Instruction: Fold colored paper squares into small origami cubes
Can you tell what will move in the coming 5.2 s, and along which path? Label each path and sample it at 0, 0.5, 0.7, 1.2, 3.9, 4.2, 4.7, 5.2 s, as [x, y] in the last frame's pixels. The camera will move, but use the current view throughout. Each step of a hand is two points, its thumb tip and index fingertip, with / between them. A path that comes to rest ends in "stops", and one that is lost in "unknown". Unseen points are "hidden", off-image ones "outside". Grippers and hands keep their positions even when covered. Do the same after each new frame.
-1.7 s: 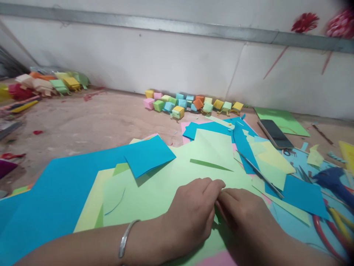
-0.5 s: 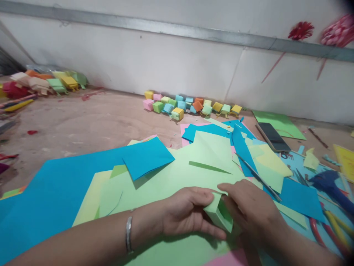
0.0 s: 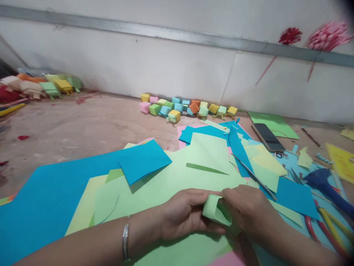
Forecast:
light green origami box: [217, 210] [220, 212] [215, 200] [226, 159] [206, 139] stops
blue paper square: [143, 160] [143, 160] [143, 160] [143, 160] [142, 163] [141, 162] [141, 164] [161, 165]
left hand: [214, 195]/[228, 200] [220, 202]/[227, 213] [210, 187]/[220, 195] [211, 192]/[223, 199] unknown
right hand: [227, 196]/[232, 212] [225, 197]/[229, 210] [226, 191]/[215, 179] [238, 165]/[232, 168] [158, 167]/[162, 173] [155, 178]/[141, 173] [154, 174]/[145, 174] [181, 156]/[179, 153]

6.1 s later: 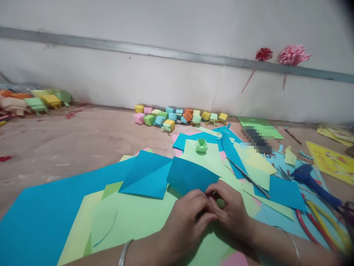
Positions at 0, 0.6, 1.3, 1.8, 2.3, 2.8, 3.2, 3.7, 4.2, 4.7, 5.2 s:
blue paper square: [191, 177] [193, 176] [199, 174] [203, 173] [198, 209] [196, 216] [197, 205] [194, 206] stops
left hand: [211, 211]/[209, 217] [210, 208]/[208, 218] [234, 254]/[219, 223] [194, 170]/[191, 167] [182, 212]/[191, 212] [189, 227]/[182, 232] [183, 211]/[188, 197] [179, 212]/[183, 208] [175, 213]/[176, 221] [168, 221]/[175, 223] [170, 222]/[186, 197]
right hand: [210, 194]/[208, 201] [209, 191]/[207, 194] [216, 185]/[215, 187] [221, 178]/[219, 168] [217, 204]/[207, 205] [209, 217]/[213, 227] [204, 199]/[217, 211] [207, 202]/[204, 193] [209, 202]/[203, 205] [208, 201]/[200, 204] [206, 199]/[201, 203]

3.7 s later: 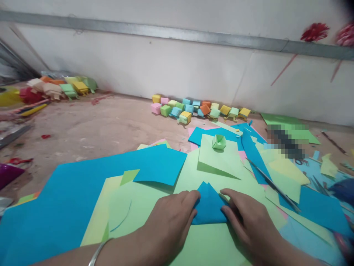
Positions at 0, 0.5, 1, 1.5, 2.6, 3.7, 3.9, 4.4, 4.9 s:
left hand: [193, 210]/[197, 206] [189, 209]/[189, 217] [181, 216]/[188, 219] [183, 217]/[200, 194] [188, 213]/[200, 186] [205, 217]/[195, 196] [207, 222]/[193, 199] [204, 224]/[196, 194] [198, 227]/[194, 195]
right hand: [225, 205]/[222, 194] [227, 205]/[219, 207] [225, 203]/[216, 205] [224, 201]/[217, 204] [225, 203]/[214, 197] [223, 203]/[215, 197] [221, 221]/[210, 212] [252, 240]/[256, 258] [227, 237]/[216, 220]

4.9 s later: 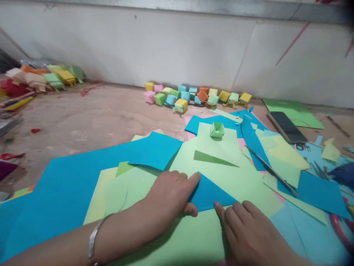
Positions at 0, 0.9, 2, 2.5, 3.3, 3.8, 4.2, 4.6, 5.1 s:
blue paper square: [209, 194] [203, 196] [202, 193] [208, 188] [214, 199] [220, 189] [217, 192] [214, 181] [216, 194]
left hand: [195, 212]/[192, 184] [171, 221]/[197, 176] [181, 230]/[194, 162] [195, 185]/[188, 177] [202, 186]/[197, 183] [213, 252]/[208, 179] [194, 191]/[197, 190] [187, 181]/[193, 185] [194, 188]/[199, 187]
right hand: [224, 221]/[213, 206] [214, 224]/[198, 210] [229, 193]/[227, 197] [230, 192]/[234, 197] [227, 184]/[218, 170] [232, 179]/[228, 174] [226, 184]/[220, 182] [237, 223]/[237, 161] [235, 185]/[230, 183]

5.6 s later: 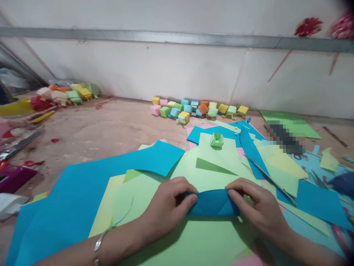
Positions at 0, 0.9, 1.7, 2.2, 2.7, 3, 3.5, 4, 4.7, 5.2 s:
blue paper square: [213, 203] [211, 206] [214, 202] [218, 202] [219, 202] [217, 202] [215, 202] [216, 201] [217, 200] [227, 202]
left hand: [194, 194]/[195, 200] [191, 193]/[192, 198] [200, 195]/[208, 197] [210, 188]/[206, 191] [214, 215]/[205, 197] [201, 224]/[199, 208] [197, 221]/[204, 209] [210, 223]/[219, 191] [209, 223]/[215, 181] [208, 197]/[205, 208]
right hand: [230, 190]/[227, 193] [227, 190]/[224, 195] [224, 185]/[226, 191] [226, 185]/[226, 193] [225, 185]/[227, 192] [224, 185]/[226, 192] [225, 185]/[226, 192] [231, 231]/[213, 214] [262, 223]/[254, 227] [263, 204]/[242, 185]

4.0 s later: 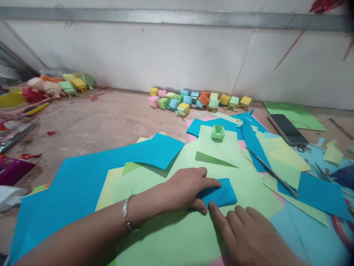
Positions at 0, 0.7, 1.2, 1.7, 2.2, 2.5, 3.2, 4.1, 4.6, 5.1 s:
blue paper square: [216, 194] [217, 193] [227, 194] [203, 217] [215, 211] [214, 206] [214, 203] [212, 203] stops
left hand: [210, 214]/[220, 184] [208, 214]/[215, 174] [208, 189]/[205, 200] unknown
right hand: [230, 222]/[213, 206] [261, 215]/[253, 218] [264, 196]/[243, 178] [221, 238]/[211, 221] [227, 225]/[228, 229] [232, 213]/[234, 225] [230, 192]/[235, 199] [226, 194]/[228, 194] [229, 191]/[219, 183] [227, 189]/[226, 195]

